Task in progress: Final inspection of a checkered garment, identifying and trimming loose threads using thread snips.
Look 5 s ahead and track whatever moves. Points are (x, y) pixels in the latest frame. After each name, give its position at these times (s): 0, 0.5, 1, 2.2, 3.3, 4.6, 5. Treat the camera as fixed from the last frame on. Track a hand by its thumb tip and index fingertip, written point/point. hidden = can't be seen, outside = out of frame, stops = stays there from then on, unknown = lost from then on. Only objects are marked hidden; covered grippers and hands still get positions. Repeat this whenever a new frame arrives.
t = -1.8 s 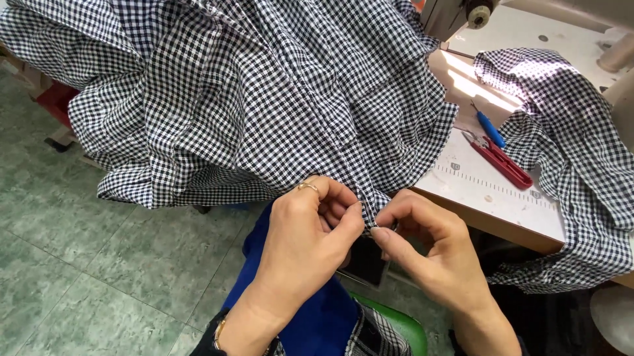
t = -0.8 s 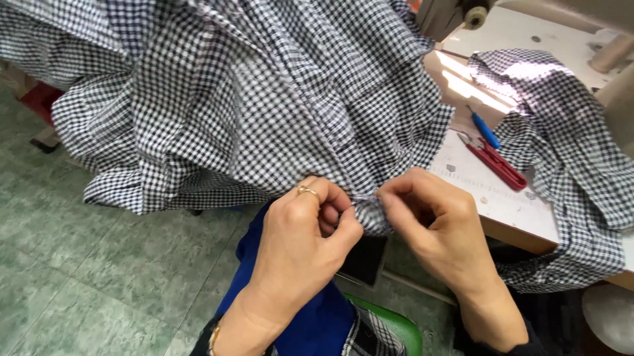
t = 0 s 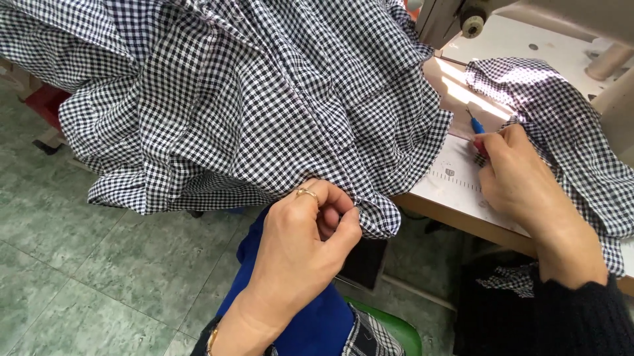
red thread snips: (480, 148) (384, 221) (381, 222) (367, 216) (397, 208) (377, 222) (371, 221)
left hand: (352, 212)/(344, 225) (353, 210)/(346, 219) (353, 211)/(351, 218) (351, 216)/(348, 222) (341, 211)/(331, 217) (347, 210)/(336, 218) (349, 211)/(338, 221)
right hand: (485, 160)/(478, 140) (400, 218)/(373, 222) (389, 210)/(378, 225) (372, 203)/(363, 212) (372, 206)/(371, 205) (389, 209)/(376, 217) (385, 208)/(371, 214)

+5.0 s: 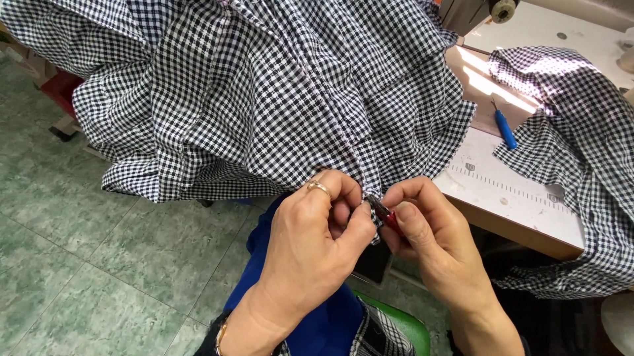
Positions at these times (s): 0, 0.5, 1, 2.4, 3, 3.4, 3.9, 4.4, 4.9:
red thread snips: (389, 219) (384, 218) (374, 211) (403, 206) (390, 213) (386, 214) (380, 206) (401, 203) (413, 202)
left hand: (364, 208)/(353, 217) (362, 209)/(352, 212) (360, 212)/(350, 215) (356, 204)/(346, 205) (359, 205)/(348, 210) (360, 208)/(350, 211) (357, 210)/(349, 213) (355, 212)/(344, 214) (353, 206)/(343, 208)
right hand: (402, 205)/(386, 210) (384, 203)/(385, 210) (381, 201)/(376, 221) (409, 205)/(396, 199) (401, 205)/(388, 212) (397, 199)/(384, 210) (388, 194)/(380, 204) (372, 201)/(374, 200) (381, 197)/(383, 195)

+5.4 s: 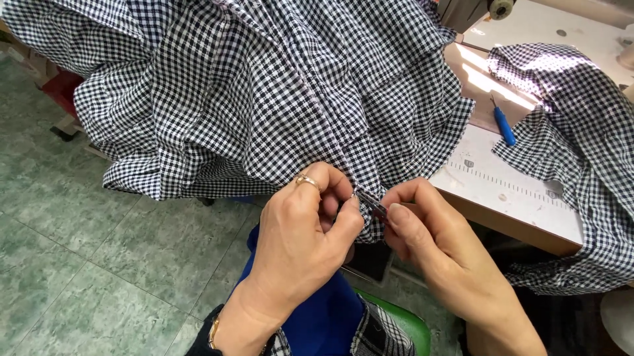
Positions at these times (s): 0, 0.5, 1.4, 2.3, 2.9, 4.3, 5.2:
black-and-white checkered shirt: (279, 99) (276, 99) (271, 100) (273, 101) (286, 107) (241, 73) (257, 75)
red thread snips: (381, 212) (379, 212) (359, 201) (398, 194) (512, 143) hidden hidden
left hand: (354, 202)/(344, 205) (351, 205)/(345, 210) (350, 208)/(337, 211) (336, 201)/(333, 208) (318, 169)/(354, 148) (139, 154)/(153, 146) (328, 168)/(314, 171)
right hand: (395, 209)/(384, 215) (394, 202)/(382, 214) (368, 196)/(365, 207) (367, 188)/(371, 194) (487, 140)/(503, 120) (454, 150)/(442, 137) (459, 134)/(458, 126)

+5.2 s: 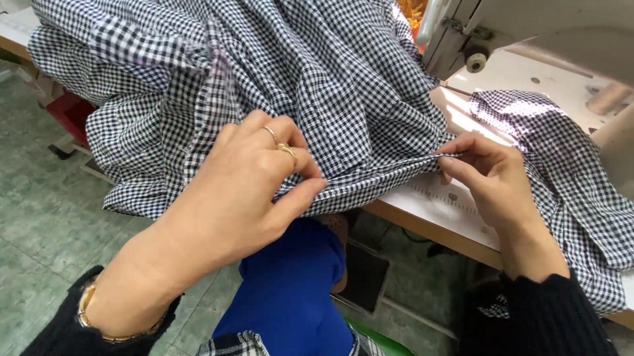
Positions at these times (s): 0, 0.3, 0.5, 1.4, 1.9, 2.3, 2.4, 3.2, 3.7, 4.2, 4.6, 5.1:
black-and-white checkered shirt: (266, 107) (271, 109) (271, 111) (267, 117) (265, 119) (267, 118) (267, 117) (262, 122) stops
left hand: (324, 187)/(311, 190) (329, 196)/(314, 188) (321, 195)/(309, 192) (322, 201)/(314, 200) (331, 197)/(324, 201) (334, 193)/(328, 196) (338, 198)/(330, 197) (301, 206)/(290, 194) (304, 233)/(299, 219) (305, 219)/(301, 217) (296, 217)/(299, 223) (297, 223)/(300, 225)
right hand: (440, 163)/(438, 156) (441, 163)/(440, 157) (441, 164)/(440, 158) (441, 166)/(439, 157) (439, 165)/(437, 158) (392, 203)/(385, 193) (365, 211)/(353, 200) (349, 220)/(344, 217) (362, 222)/(357, 217) (364, 222)/(362, 222) (361, 226)/(358, 223) (322, 225)/(317, 212)

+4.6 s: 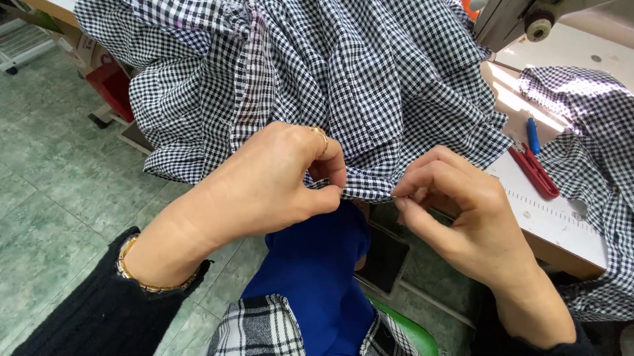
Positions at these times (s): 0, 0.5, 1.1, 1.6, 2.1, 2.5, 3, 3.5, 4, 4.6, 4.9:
black-and-white checkered shirt: (304, 91) (304, 91) (303, 89) (300, 81) (301, 68) (292, 68) (291, 52) (314, 50) (318, 62) stops
left hand: (332, 191)/(335, 197) (332, 196)/(335, 198) (334, 211)/(316, 205) (349, 188)/(344, 189) (355, 200)/(356, 202) (218, 108)/(222, 114) (276, 47)/(281, 42) (297, 21)/(299, 20) (387, 177)/(370, 183) (390, 191)/(381, 195) (388, 195)/(377, 199)
right hand: (399, 204)/(396, 201) (358, 200)/(354, 186) (364, 187)/(363, 189) (365, 181)/(368, 186) (376, 179)/(380, 187) (420, 192)/(417, 202) (468, 200)/(462, 197) (431, 207)/(435, 217) (425, 210)/(431, 218) (424, 212)/(431, 217) (408, 186)/(406, 177)

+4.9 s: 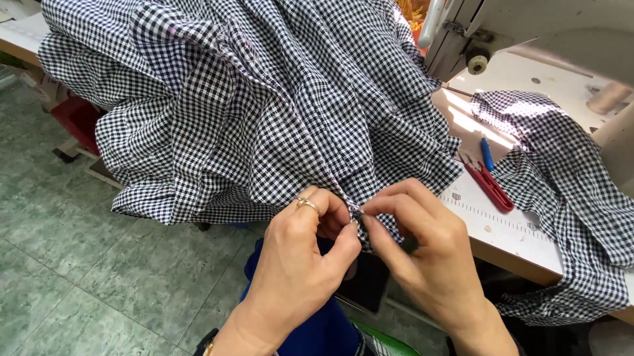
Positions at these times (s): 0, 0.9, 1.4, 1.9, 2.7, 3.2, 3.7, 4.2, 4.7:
blue seam ripper: (486, 152) (481, 140) (377, 233) (370, 222) (374, 227) (373, 226) (394, 217) (400, 226) (385, 231)
right hand: (369, 218)/(367, 209) (484, 143)/(488, 138) (384, 237)/(360, 217) (377, 229)/(366, 221) (382, 229)/(369, 221) (381, 225)/(370, 219) (379, 221)/(375, 212) (367, 222)/(370, 224) (385, 236)/(381, 221)

